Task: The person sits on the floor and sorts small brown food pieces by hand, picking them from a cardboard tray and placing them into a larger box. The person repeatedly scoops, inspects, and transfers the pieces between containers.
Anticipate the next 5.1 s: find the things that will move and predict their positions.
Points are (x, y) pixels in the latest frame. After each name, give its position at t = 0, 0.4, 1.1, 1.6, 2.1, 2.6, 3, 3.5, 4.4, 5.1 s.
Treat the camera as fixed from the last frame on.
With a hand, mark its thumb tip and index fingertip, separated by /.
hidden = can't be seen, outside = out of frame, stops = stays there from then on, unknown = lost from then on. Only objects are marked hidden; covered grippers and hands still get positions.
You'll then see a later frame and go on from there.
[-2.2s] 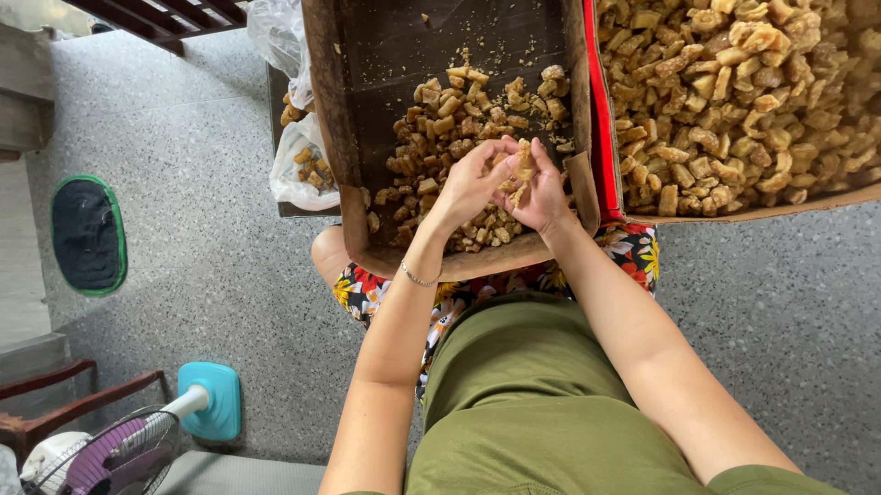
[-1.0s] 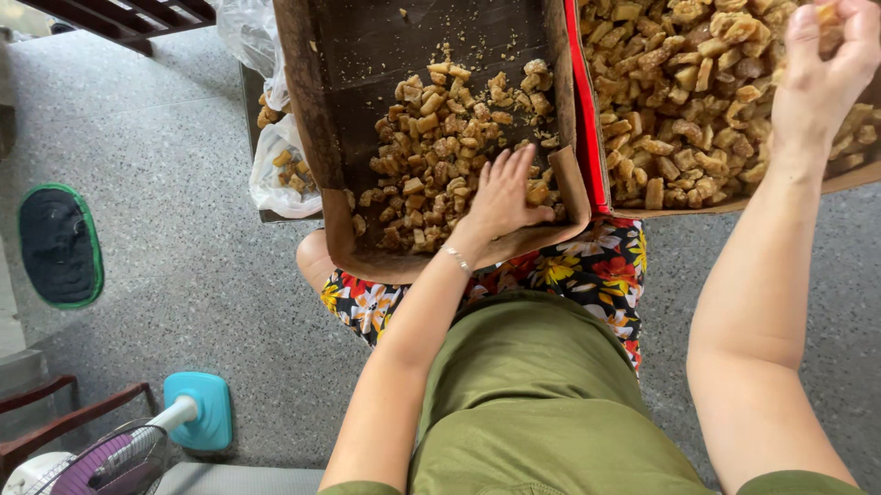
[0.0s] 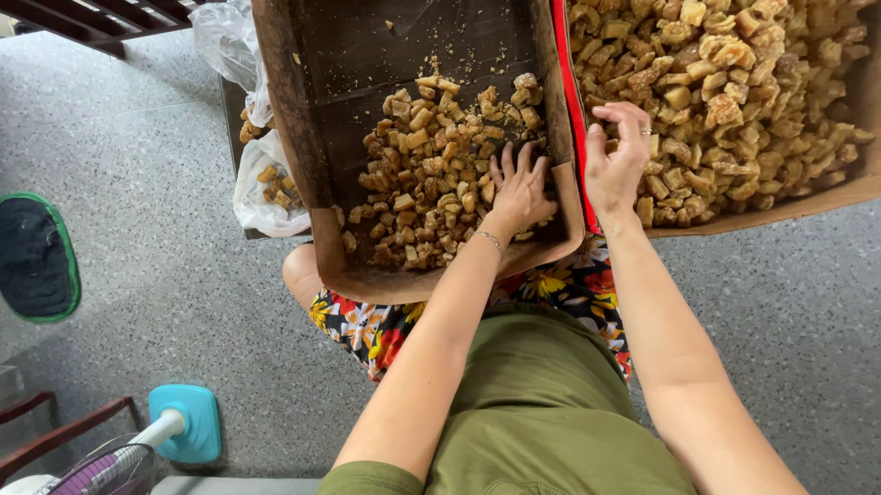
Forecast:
handful of golden-brown food pieces: hidden hidden hidden (481, 188) (482, 190) (484, 207) (476, 198) (474, 202) (472, 198) (496, 191)
left hand: (552, 207)/(544, 158) (493, 195)/(500, 185) (472, 210)/(478, 200) (455, 195)/(462, 171) (461, 182)/(475, 170) (481, 196)/(474, 175) (463, 191)/(456, 169) (451, 182)/(452, 162) (431, 172)/(441, 161) (417, 131)/(415, 106)
right hand: (596, 128)/(597, 115) (591, 126)/(596, 113) (562, 138)/(557, 137) (501, 155)/(463, 163) (502, 164)/(465, 172) (496, 170)/(465, 185) (486, 171)/(463, 182) (482, 184)/(466, 182) (481, 186)/(469, 183) (503, 163)/(488, 167)

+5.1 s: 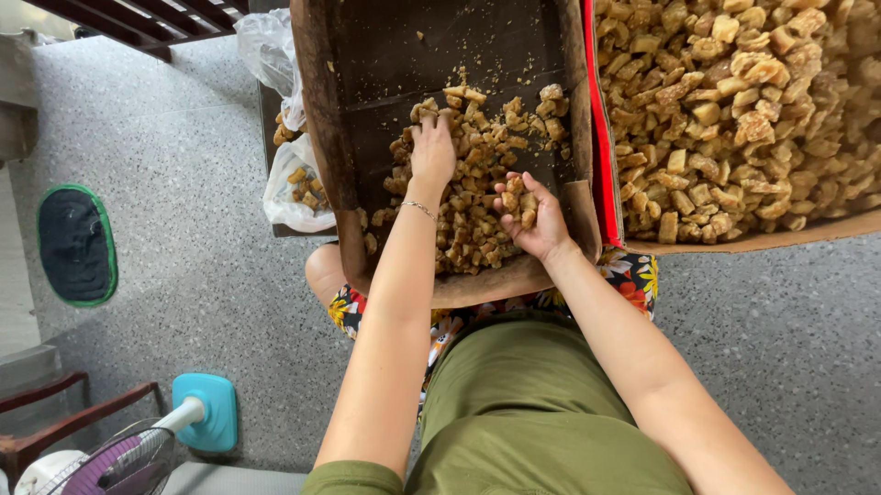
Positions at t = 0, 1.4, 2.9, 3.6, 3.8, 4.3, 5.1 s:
handful of golden-brown food pieces: (519, 201) (519, 200) (615, 156) hidden hidden hidden hidden
left hand: (444, 139)/(443, 114) (447, 155)/(455, 140) (462, 212)/(458, 183) (527, 150)/(524, 102) (549, 138)/(555, 78) (556, 129)/(562, 100) (508, 195)/(511, 158)
right hand: (527, 174)/(512, 177) (546, 167)/(518, 162) (666, 113)/(629, 141) (609, 121)/(636, 92) (572, 148)/(611, 103) (580, 151)/(606, 106) (523, 166)/(502, 176)

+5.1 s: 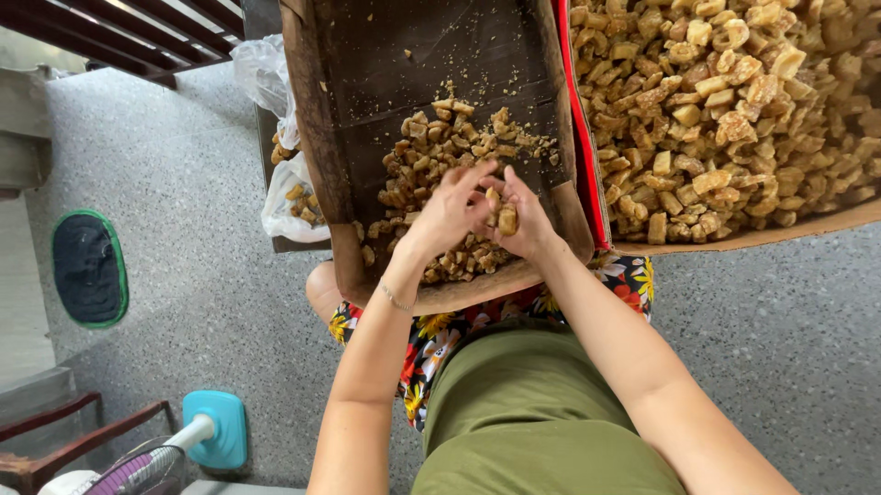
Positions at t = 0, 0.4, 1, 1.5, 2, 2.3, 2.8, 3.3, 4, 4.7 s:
handful of golden-brown food pieces: (502, 212) (517, 215) (519, 200) (521, 197) (518, 197) (519, 194) (509, 202) (510, 204) (504, 205) hidden
left hand: (487, 202)/(488, 166) (514, 159)/(504, 99) (448, 156)/(449, 148) (457, 174)/(452, 152) (468, 210)/(459, 186) (466, 212)/(457, 191) (498, 195)/(491, 185) (480, 198)/(488, 167) (460, 232)/(439, 192) (476, 240)/(456, 211)
right hand: (503, 173)/(483, 185) (517, 188)/(509, 192) (536, 169)/(509, 165) (552, 168)/(518, 170) (548, 166)/(517, 165) (555, 168)/(514, 164) (543, 167)/(497, 165) (538, 164)/(497, 167) (524, 168)/(497, 171) (719, 55)/outside

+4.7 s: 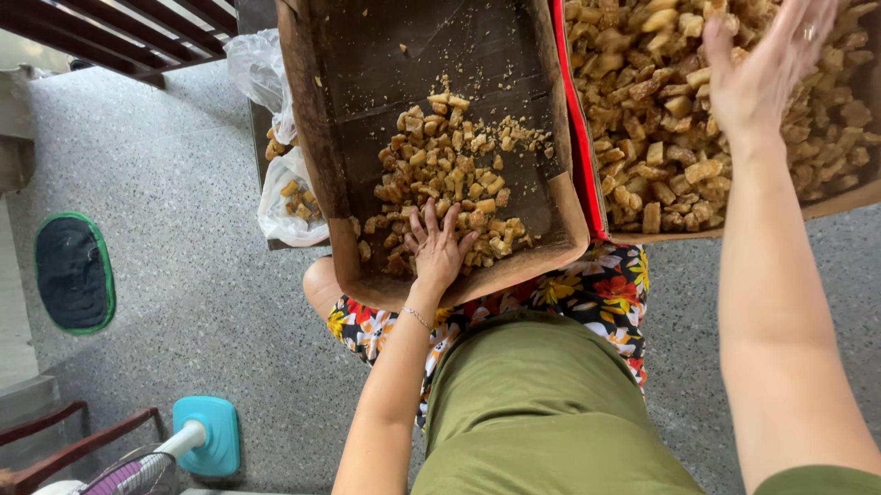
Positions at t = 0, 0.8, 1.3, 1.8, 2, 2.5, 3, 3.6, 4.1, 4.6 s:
handful of golden-brown food pieces: hidden hidden hidden hidden (435, 212) (463, 214) (513, 202) (505, 200) (503, 195) (494, 206)
left hand: (475, 235)/(455, 207) (474, 236)/(453, 207) (467, 237)/(460, 211) (461, 242)/(454, 217) (442, 218)/(445, 204) (442, 203)/(464, 186) (379, 151)/(358, 131) (450, 141)/(436, 133) (393, 149)/(431, 145) (457, 170)/(493, 166)

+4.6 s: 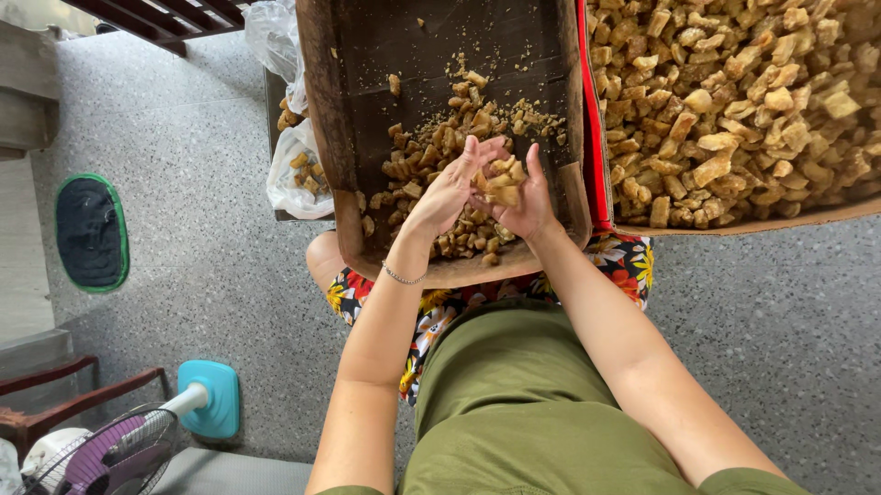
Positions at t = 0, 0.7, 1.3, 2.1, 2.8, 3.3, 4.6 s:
left hand: (466, 139)/(503, 140) (472, 162)/(470, 158) (475, 171)/(483, 163) (503, 199)/(506, 187) (476, 173)/(475, 166) (481, 175)/(478, 165) (443, 159)/(410, 133)
right hand: (539, 144)/(489, 147) (514, 155)/(489, 160) (503, 166)/(490, 171) (523, 154)/(502, 158) (497, 166)/(483, 169) (500, 172)/(484, 166) (543, 146)/(502, 147)

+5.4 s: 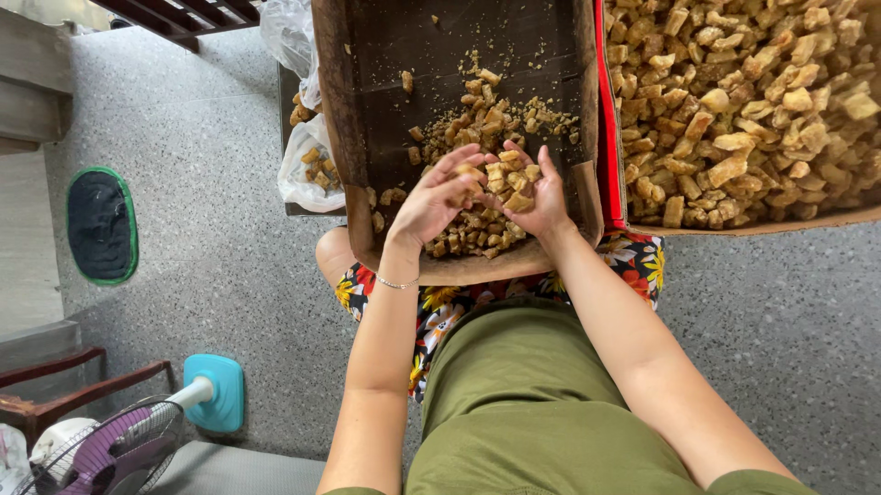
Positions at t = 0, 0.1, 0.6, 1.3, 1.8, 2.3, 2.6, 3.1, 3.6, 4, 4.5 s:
handful of golden-brown food pieces: (511, 182) (510, 184) (524, 193) (520, 179) (810, 20) hidden hidden hidden hidden hidden hidden
handful of golden-brown food pieces: hidden hidden hidden hidden hidden hidden (423, 182) (511, 191) (559, 160) (547, 163) (515, 174)
left hand: (467, 175)/(476, 148) (496, 194)/(506, 150) (507, 192)/(531, 127) (466, 197)/(443, 163) (495, 211)/(464, 170) (460, 192)/(451, 176) (412, 166)/(433, 170) (493, 163)/(501, 146) (493, 173)/(497, 150) (484, 175)/(489, 165) (503, 174)/(511, 153)
right hand: (547, 147)/(506, 143) (542, 146)/(503, 144) (543, 145)/(500, 149) (537, 148)/(521, 142) outside (559, 109)/(555, 100) (530, 149)/(516, 147) (534, 144)/(493, 152) (566, 137)/(562, 131) (554, 149)/(549, 125) (538, 142)/(500, 153)

